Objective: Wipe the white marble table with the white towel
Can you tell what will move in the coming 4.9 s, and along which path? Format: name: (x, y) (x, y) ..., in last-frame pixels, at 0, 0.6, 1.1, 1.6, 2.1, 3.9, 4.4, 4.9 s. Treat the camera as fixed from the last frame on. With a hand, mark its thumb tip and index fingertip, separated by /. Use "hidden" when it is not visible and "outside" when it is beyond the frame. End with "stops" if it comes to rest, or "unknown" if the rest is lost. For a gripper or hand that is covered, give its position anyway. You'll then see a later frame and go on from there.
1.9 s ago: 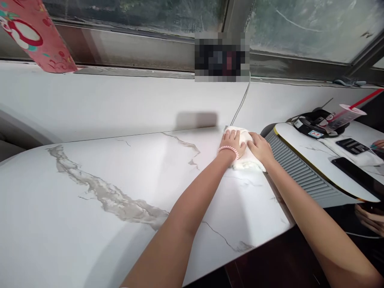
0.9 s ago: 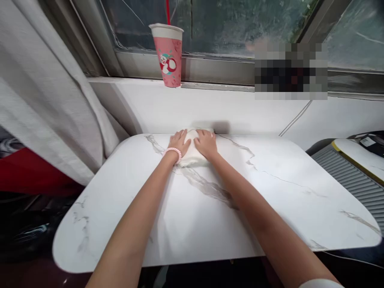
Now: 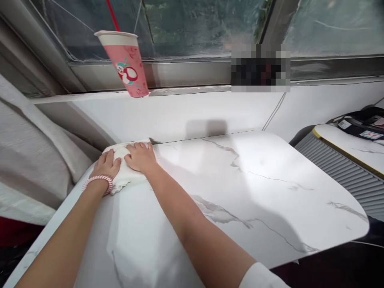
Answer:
white towel: (124, 166) (217, 149) (267, 148) (260, 155) (144, 180) (278, 198) (234, 209) (181, 223)
left hand: (116, 158)/(113, 149) (212, 142)/(202, 134) (263, 139)/(254, 130) (256, 146)/(250, 136) (136, 173)/(133, 158) (285, 189)/(269, 166) unknown
right hand: (125, 154)/(126, 149) (219, 139)/(214, 132) (272, 138)/(269, 131) (266, 145)/(266, 140) (147, 166)/(149, 153) (289, 181)/(283, 166) unknown

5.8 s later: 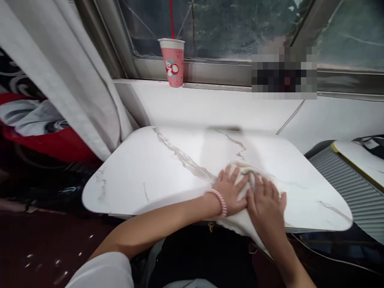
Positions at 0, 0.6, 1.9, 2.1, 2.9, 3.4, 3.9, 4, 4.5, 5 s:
white towel: (247, 200) (104, 188) (251, 167) (175, 168) (162, 156) (278, 159) (281, 152) (262, 146) (181, 147) (141, 149)
left hand: (251, 198)/(248, 174) (102, 181)/(104, 165) (256, 162)/(249, 149) unknown
right hand: (250, 188)/(254, 175) (102, 177)/(111, 160) (256, 158)/(258, 147) (178, 157)/(181, 146) (164, 146)/(164, 137) (280, 150)/(277, 143) (284, 145)/(283, 138) (266, 139)/(267, 133) (185, 138)/(187, 130) (143, 140)/(145, 134)

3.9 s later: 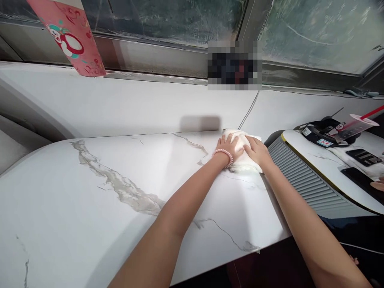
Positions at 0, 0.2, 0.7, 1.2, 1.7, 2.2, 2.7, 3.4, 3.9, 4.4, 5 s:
white towel: (242, 152) (224, 147) (122, 167) (45, 183) (100, 156) (214, 150) (244, 148) (210, 149) (72, 163) (90, 165) (247, 156)
left hand: (243, 148)/(236, 137) (224, 143)/(220, 132) (117, 159)/(116, 148) (33, 181)/(48, 173) (93, 150)/(93, 142) (215, 145)/(207, 135) (244, 140)/(236, 132) (205, 141)/(201, 131) unknown
right hand: (244, 145)/(243, 137) (227, 140)/(227, 133) (123, 155)/(128, 141) (34, 172)/(47, 158) (96, 148)/(99, 138) (216, 143)/(212, 135) (246, 139)/(244, 134) (210, 140)/(211, 133) (73, 153)/(82, 141) (91, 157)/(90, 146) (253, 148)/(249, 140)

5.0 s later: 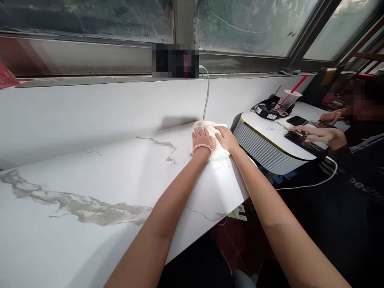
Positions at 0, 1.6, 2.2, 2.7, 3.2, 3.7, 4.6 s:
white towel: (214, 142) outside (206, 160) (192, 191) (156, 224) (92, 283) (180, 165)
left hand: (211, 137)/(204, 128) outside (205, 159)/(202, 145) (187, 191)/(192, 171) unknown
right hand: (217, 133)/(213, 128) outside (207, 151)/(203, 141) (194, 181)/(197, 164) unknown

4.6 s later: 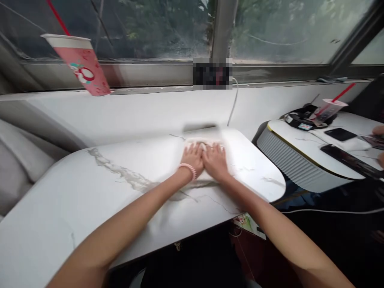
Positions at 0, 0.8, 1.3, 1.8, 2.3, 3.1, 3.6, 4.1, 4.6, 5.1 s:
white towel: (203, 162) (82, 184) (214, 150) (236, 144) (195, 143) (81, 173) (192, 145) (227, 144) (151, 153) (38, 205)
left hand: (201, 156)/(201, 148) (81, 176)/(86, 168) (214, 144)/(211, 138) (235, 139)/(236, 133) (193, 135)/(195, 131) (82, 166)/(83, 156) (191, 140)/(188, 133) (225, 141)/(223, 134) (148, 150)/(151, 143) unknown
right hand: (203, 153)/(205, 146) (81, 173)/(88, 163) (216, 142)/(214, 137) (239, 137)/(237, 133) (197, 134)/(199, 130) (78, 165)/(86, 156) (194, 137)/(191, 132) (227, 138)/(224, 132) (151, 148)/(154, 141) (38, 196)/(52, 180)

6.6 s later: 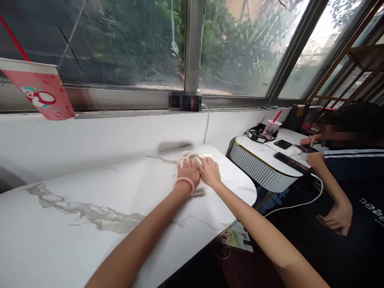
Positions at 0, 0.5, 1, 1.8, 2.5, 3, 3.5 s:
white towel: (197, 172) (24, 265) (14, 266) (228, 171) (223, 182) (97, 250) outside
right hand: (200, 166)/(199, 159) (18, 244)/(45, 215) (14, 248)/(14, 231) (217, 159)/(211, 157) (224, 168)/(216, 166) (104, 211)/(85, 208) outside

